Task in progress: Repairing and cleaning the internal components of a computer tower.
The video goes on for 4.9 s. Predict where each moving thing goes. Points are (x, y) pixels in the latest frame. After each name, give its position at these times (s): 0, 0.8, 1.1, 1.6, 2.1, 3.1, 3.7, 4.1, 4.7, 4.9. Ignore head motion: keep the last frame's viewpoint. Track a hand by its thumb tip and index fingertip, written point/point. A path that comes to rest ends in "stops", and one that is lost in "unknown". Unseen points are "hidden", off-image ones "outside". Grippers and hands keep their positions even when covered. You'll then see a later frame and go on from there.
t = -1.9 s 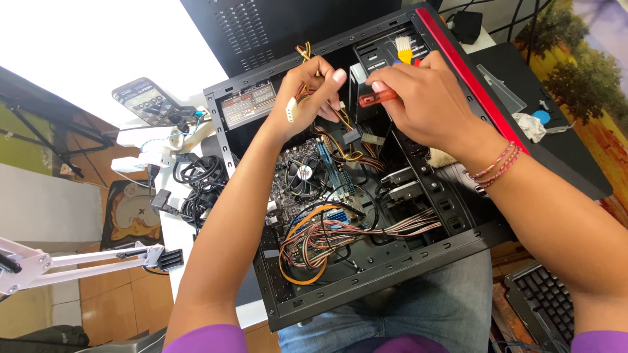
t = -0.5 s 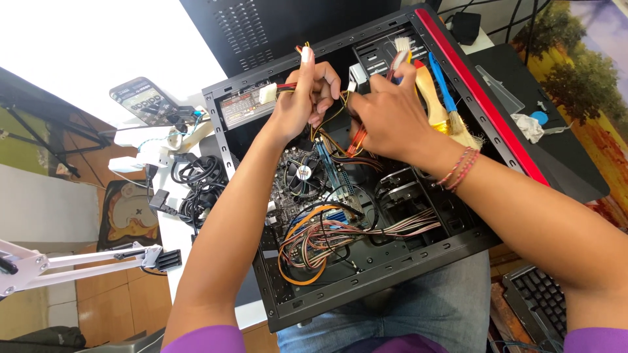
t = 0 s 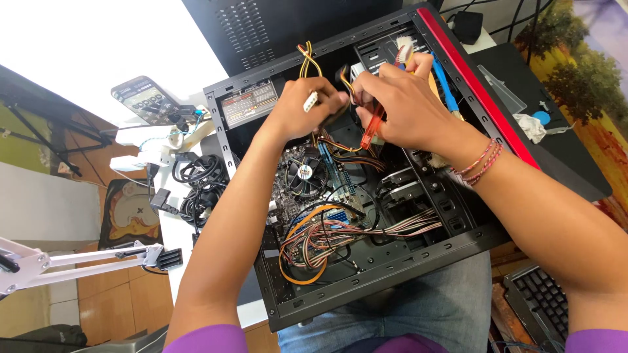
red toothbrush: (376, 122) (369, 144) (376, 118) (400, 102) (382, 140) (396, 102) (429, 62) (416, 50) (401, 45) (400, 43)
colored power cable with white connectors: (339, 98) (332, 106) (343, 93) (350, 90) (352, 103) (358, 102) (343, 109) (341, 109) (340, 103) (335, 105)
left hand: (343, 97)/(333, 105) (305, 50)/(330, 94) (328, 60)/(345, 82) (333, 122)/(344, 80) (324, 62)/(342, 80) (368, 94)/(369, 90) (358, 94)/(356, 87) (351, 94)/(353, 79) (347, 78)/(348, 67) (343, 80)/(349, 67)
right hand: (357, 115)/(361, 101) (357, 153)/(379, 136) (352, 122)/(369, 96) (375, 87)/(372, 84) (366, 133)/(355, 116) (373, 91)/(382, 80) (445, 41)/(419, 55) (389, 91)/(392, 46) (410, 107)/(385, 27) (398, 91)/(380, 42)

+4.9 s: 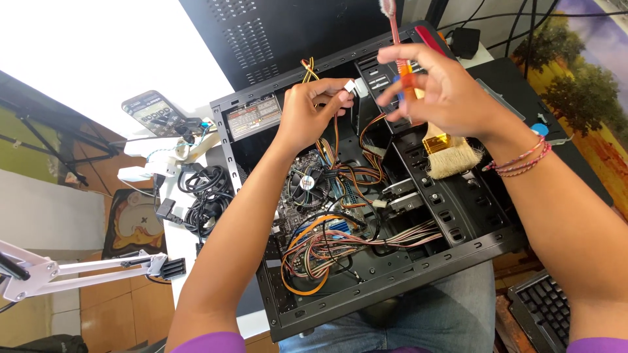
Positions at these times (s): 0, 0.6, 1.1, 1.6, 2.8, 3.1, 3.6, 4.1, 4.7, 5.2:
red toothbrush: (400, 59) (391, 84) (390, 74) (389, 80) (393, 77) (393, 75) (391, 77) (398, 70) (391, 85) (389, 82)
left hand: (346, 92)/(351, 81) (349, 95)/(351, 87) (351, 95)/(353, 88) (351, 98)/(352, 85) (349, 95)/(354, 84) (348, 95)/(355, 85) (349, 97)/(353, 85) (355, 103)/(350, 65) (353, 101)/(345, 61) (350, 97)/(351, 88)
right hand: (398, 103)/(381, 58) (400, 91)/(387, 76) (402, 79)/(393, 71) (400, 84)/(392, 75) (402, 82)/(396, 73) (403, 82)/(397, 73) (403, 82)/(395, 73) (414, 76)/(406, 68) (401, 92)/(396, 84) (401, 89)/(393, 80)

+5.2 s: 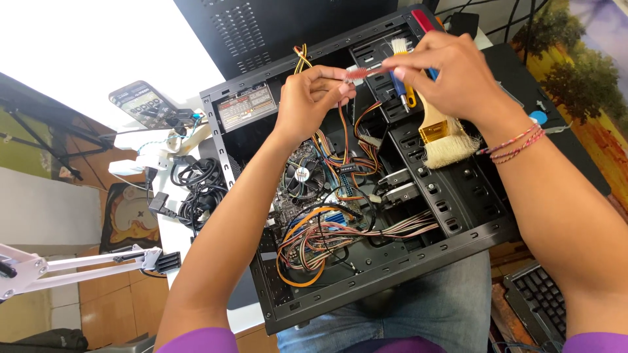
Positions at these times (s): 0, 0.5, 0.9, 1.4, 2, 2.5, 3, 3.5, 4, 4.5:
left hand: (346, 86)/(347, 76) (345, 84)/(346, 77) (345, 84)/(346, 76) (345, 80)/(352, 76) (342, 83)/(351, 90) (342, 84)/(349, 92) (345, 83)/(352, 90) (340, 82)/(347, 84) stops

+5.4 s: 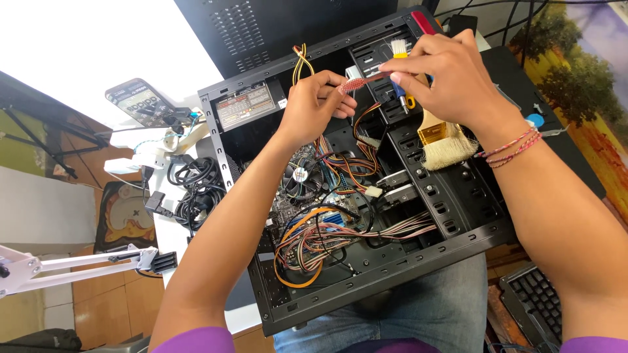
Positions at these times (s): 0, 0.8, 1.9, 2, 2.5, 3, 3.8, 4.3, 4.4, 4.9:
red toothbrush: (384, 76) (383, 77) (384, 69) (392, 63) (386, 69) (384, 76) (382, 80) (383, 73) (388, 68) (382, 74)
right hand: (394, 80)/(390, 76) (397, 79)/(391, 73) (396, 74)/(389, 67) (404, 68)/(396, 56) (400, 77)/(395, 68) (394, 83)/(387, 71) (393, 85)/(385, 76) (396, 78)/(391, 71) (400, 74)/(393, 63) (394, 78)/(386, 72)

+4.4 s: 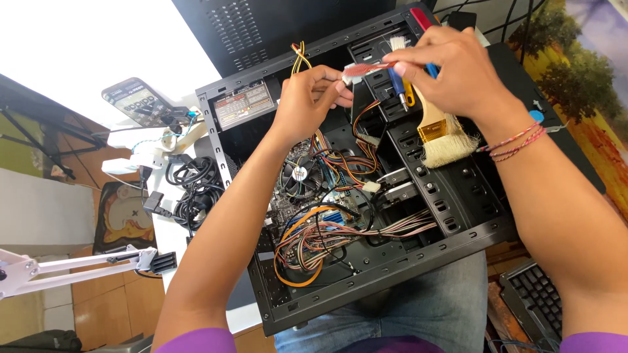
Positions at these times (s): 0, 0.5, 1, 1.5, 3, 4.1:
colored power cable with white connectors: (332, 101) (328, 113) (328, 113) (330, 113) (334, 104) (332, 106)

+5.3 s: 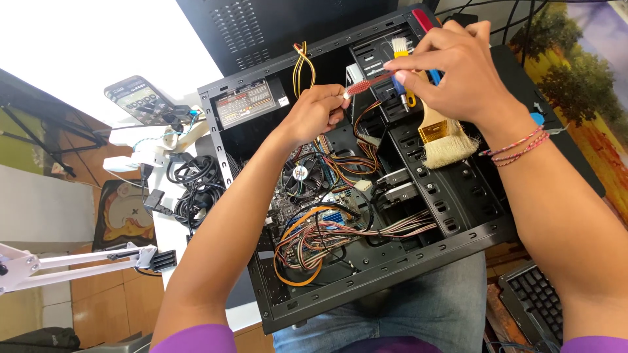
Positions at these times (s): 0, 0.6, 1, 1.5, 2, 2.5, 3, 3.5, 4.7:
red toothbrush: (388, 76) (412, 46) (409, 49) (401, 61) (405, 62) (400, 35) (398, 83) (403, 90) (403, 90)
left hand: (341, 99)/(342, 111) (337, 94)/(342, 106) (337, 79)/(355, 97) (349, 89)/(347, 85) (351, 93)/(348, 88) (348, 92)/(347, 85) (350, 94)/(347, 89) stops
right hand: (399, 81)/(396, 75) (413, 53)/(402, 46) (408, 60)/(400, 50) (404, 71)/(394, 61) (401, 74)/(393, 64) (411, 67)/(397, 42) (391, 80)/(387, 76) (396, 72)/(392, 62) (393, 66)/(403, 68)

